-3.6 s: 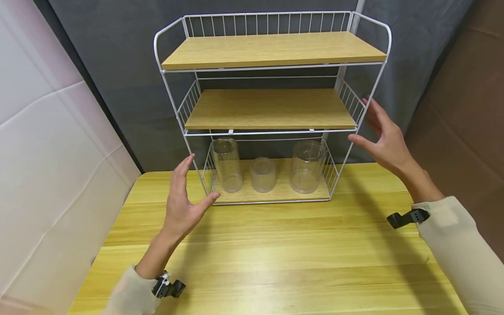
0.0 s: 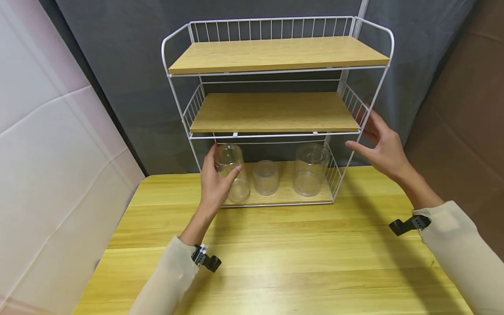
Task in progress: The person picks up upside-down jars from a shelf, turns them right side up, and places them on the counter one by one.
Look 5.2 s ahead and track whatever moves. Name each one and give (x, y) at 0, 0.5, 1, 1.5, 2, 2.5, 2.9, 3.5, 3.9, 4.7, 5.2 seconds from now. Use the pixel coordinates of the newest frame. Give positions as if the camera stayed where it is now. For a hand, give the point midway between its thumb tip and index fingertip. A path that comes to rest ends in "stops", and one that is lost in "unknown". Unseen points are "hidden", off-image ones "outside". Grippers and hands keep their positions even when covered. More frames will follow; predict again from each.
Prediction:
tall narrow clear jar: (233, 173) (236, 178) (249, 182) (273, 185) (282, 187) (287, 190) (296, 188) (319, 190) (335, 196) (355, 202) (361, 201)
left hand: (218, 156) (218, 162) (221, 167) (230, 169) (234, 172) (240, 182) (234, 178) (180, 149) (179, 134) (187, 120) (192, 119)
right hand: (342, 127) (343, 147) (339, 168) (311, 191) (300, 193) (306, 195) (316, 188) (329, 183) (332, 184) (344, 189) (348, 188)

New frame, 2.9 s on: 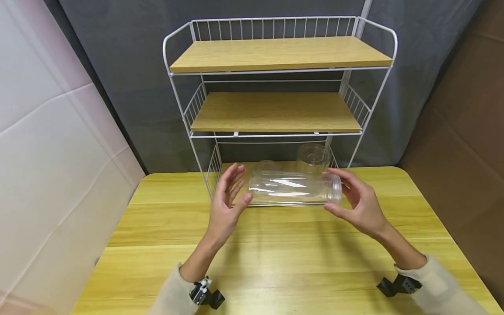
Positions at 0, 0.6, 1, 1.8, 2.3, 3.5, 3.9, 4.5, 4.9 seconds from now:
tall narrow clear jar: (295, 188) (319, 191) (335, 198) (356, 204) (361, 203) stops
left hand: (234, 178) (180, 148) (179, 133) (188, 119) (193, 118) stops
right hand: (316, 189) (329, 184) (332, 185) (344, 190) (349, 190) (338, 182) (312, 173) (299, 159) (298, 155)

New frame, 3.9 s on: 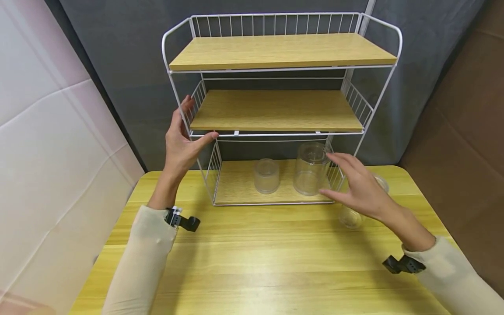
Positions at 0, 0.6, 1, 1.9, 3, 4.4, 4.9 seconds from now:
large wide clear jar: (311, 168) (311, 168) (310, 169) (308, 171) (302, 185) (289, 178) (275, 182)
left hand: (195, 119) (195, 119) (195, 119) (193, 117) (206, 159) (251, 187) (239, 181)
right hand: (312, 173) (299, 158) (299, 154) (297, 157) (292, 172) (309, 165) (303, 172)

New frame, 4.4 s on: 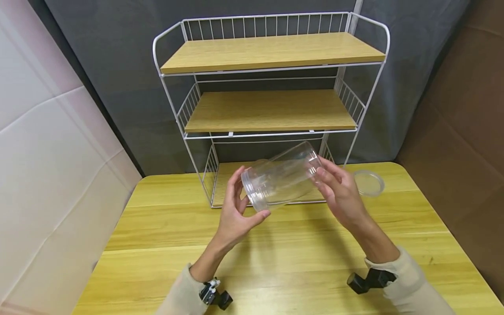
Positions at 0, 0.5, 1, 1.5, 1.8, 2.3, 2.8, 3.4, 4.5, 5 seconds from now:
large wide clear jar: (283, 178) (269, 181) (244, 187) (228, 202) (217, 204) (205, 209) (198, 212) (194, 214) stops
left hand: (247, 187) (234, 182) (226, 184) (214, 192) (205, 195) (194, 199) (186, 200) (183, 200) (211, 186) (232, 179)
right hand: (304, 164) (298, 171) (327, 153) (344, 129) (339, 122) (335, 117) stops

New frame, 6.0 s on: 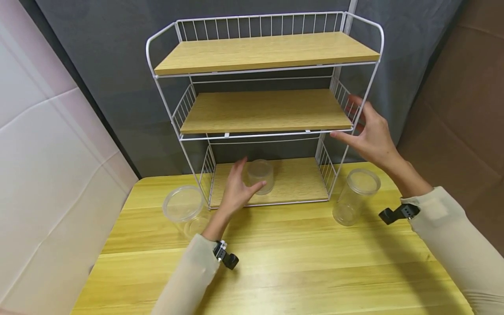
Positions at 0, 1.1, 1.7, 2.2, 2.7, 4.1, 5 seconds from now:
small frosted jar: (261, 177) (261, 176) (258, 177) (259, 177) (265, 175) (283, 179) (287, 199)
left hand: (245, 170) (248, 169) (246, 170) (244, 169) (247, 168) (257, 173) (265, 202)
right hand: (329, 118) (329, 118) (329, 117) (334, 118) (337, 132) (284, 183) (276, 197)

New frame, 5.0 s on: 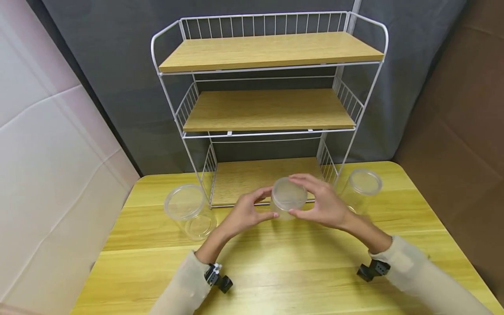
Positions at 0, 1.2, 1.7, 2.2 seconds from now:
small frosted jar: (288, 198) (277, 220) stops
left hand: (266, 201) (258, 219) (256, 216) (242, 199)
right hand: (277, 196) (265, 216) (264, 216) (278, 206)

